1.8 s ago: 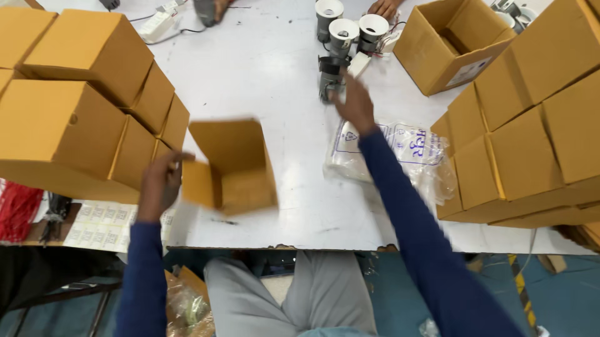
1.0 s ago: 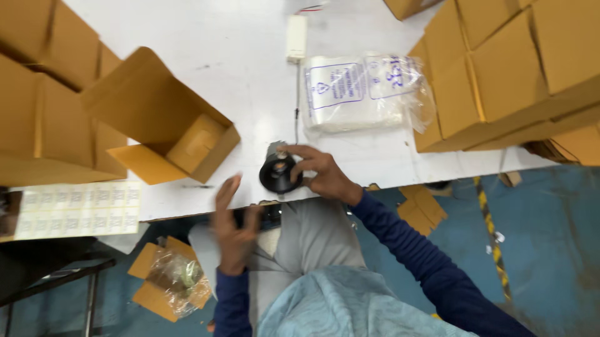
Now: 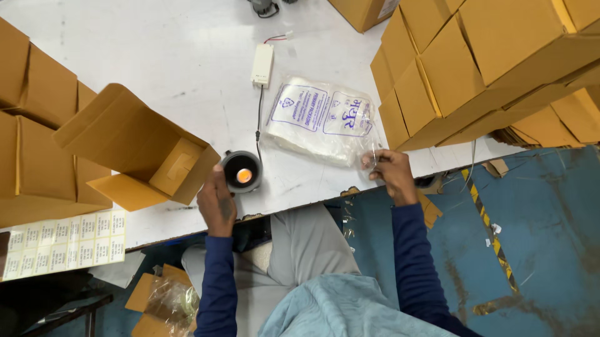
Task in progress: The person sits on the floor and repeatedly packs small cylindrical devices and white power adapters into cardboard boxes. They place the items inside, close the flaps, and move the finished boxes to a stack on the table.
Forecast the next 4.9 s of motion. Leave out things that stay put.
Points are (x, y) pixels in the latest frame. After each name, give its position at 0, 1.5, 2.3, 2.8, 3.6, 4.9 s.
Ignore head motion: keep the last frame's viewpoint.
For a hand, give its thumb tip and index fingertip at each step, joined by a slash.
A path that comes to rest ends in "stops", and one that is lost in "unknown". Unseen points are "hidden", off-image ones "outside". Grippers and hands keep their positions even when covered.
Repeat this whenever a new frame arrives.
clear plastic bag: (372, 157) (281, 226) (257, 246) (262, 238) (293, 266) (268, 170)
left hand: (216, 171)/(225, 178) (255, 231)/(259, 228) (228, 226)/(234, 248) (235, 233)/(239, 231) (265, 250)/(267, 243) (225, 146)/(230, 152)
right hand: (370, 157)/(367, 152) (291, 177)/(299, 171) (272, 209)/(271, 194) (285, 224)/(289, 204) (313, 216)/(304, 230) (251, 156)/(248, 139)

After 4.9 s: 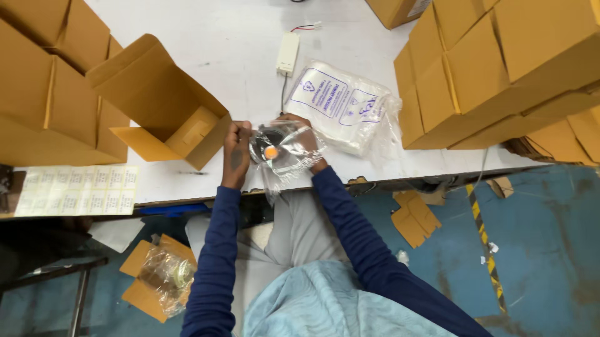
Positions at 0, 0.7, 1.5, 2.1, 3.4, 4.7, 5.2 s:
small open cardboard box: (173, 117) (173, 117) (173, 117) (161, 124) (186, 127) (195, 125) (189, 125)
black cylindrical spotlight: (268, 147) (276, 153) (266, 150) (154, 69) (212, 142) (227, 136) (224, 136)
clear plastic bag: (286, 154) (278, 155) (268, 149) (154, 50) (215, 139) (227, 137) (224, 137)
left hand: (249, 124)/(252, 132) (253, 156)/(249, 146) (277, 182)/(252, 157) (159, 140)/(99, 137) (204, 144)/(203, 131) (230, 139)/(220, 123) (231, 137)/(218, 125)
right hand: (271, 138)/(271, 122) (292, 149)/(289, 143) (262, 165)/(267, 153) (174, 121)/(197, 21) (211, 96)/(189, 78) (275, 13)/outside (277, 125)/(273, 112)

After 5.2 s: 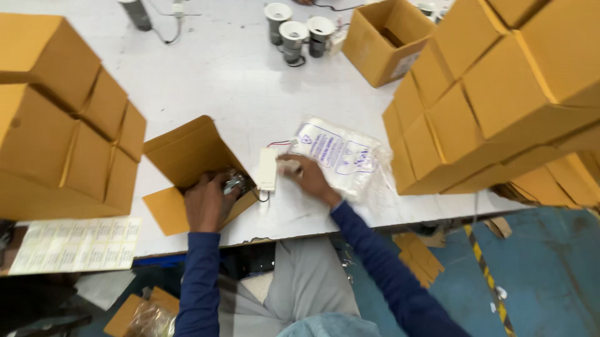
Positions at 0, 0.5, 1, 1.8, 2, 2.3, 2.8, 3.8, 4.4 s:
black cylindrical spotlight: (233, 183) (238, 185) (237, 184) (235, 189) (240, 190) hidden hidden (215, 205) (234, 194)
white power adapter: (267, 168) (271, 164) (276, 188) (283, 162) (234, 165) (197, 173) (205, 174) (224, 174) (232, 179)
clear plastic bag: (233, 183) (238, 185) (237, 184) (235, 189) hidden hidden hidden (215, 205) (234, 194)
left hand: (240, 184)/(228, 172) (244, 189)/(234, 173) (243, 187)/(232, 172) (237, 182)/(229, 180) (233, 184)/(227, 184) (235, 190)/(227, 188) (235, 192)/(222, 194) (202, 190)/(198, 184) (227, 195)/(217, 193)
right hand: (283, 170)/(279, 158) (276, 196)/(264, 188) (275, 197)/(278, 182) (262, 190)/(269, 159) (218, 180)/(218, 155) (207, 174)/(180, 164) (219, 185)/(206, 171) (228, 200)/(212, 189) (240, 207)/(229, 196)

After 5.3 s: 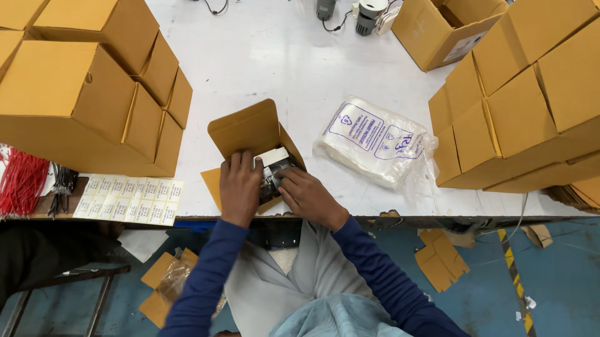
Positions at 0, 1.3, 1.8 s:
black cylindrical spotlight: (277, 178) (262, 184) hidden
clear plastic bag: (277, 178) (262, 184) hidden
left hand: (252, 173)/(254, 158) (187, 176)/(188, 164) (257, 160)/(230, 141)
right hand: (280, 190)/(281, 186) (285, 172)/(291, 144) (273, 187)/(270, 162)

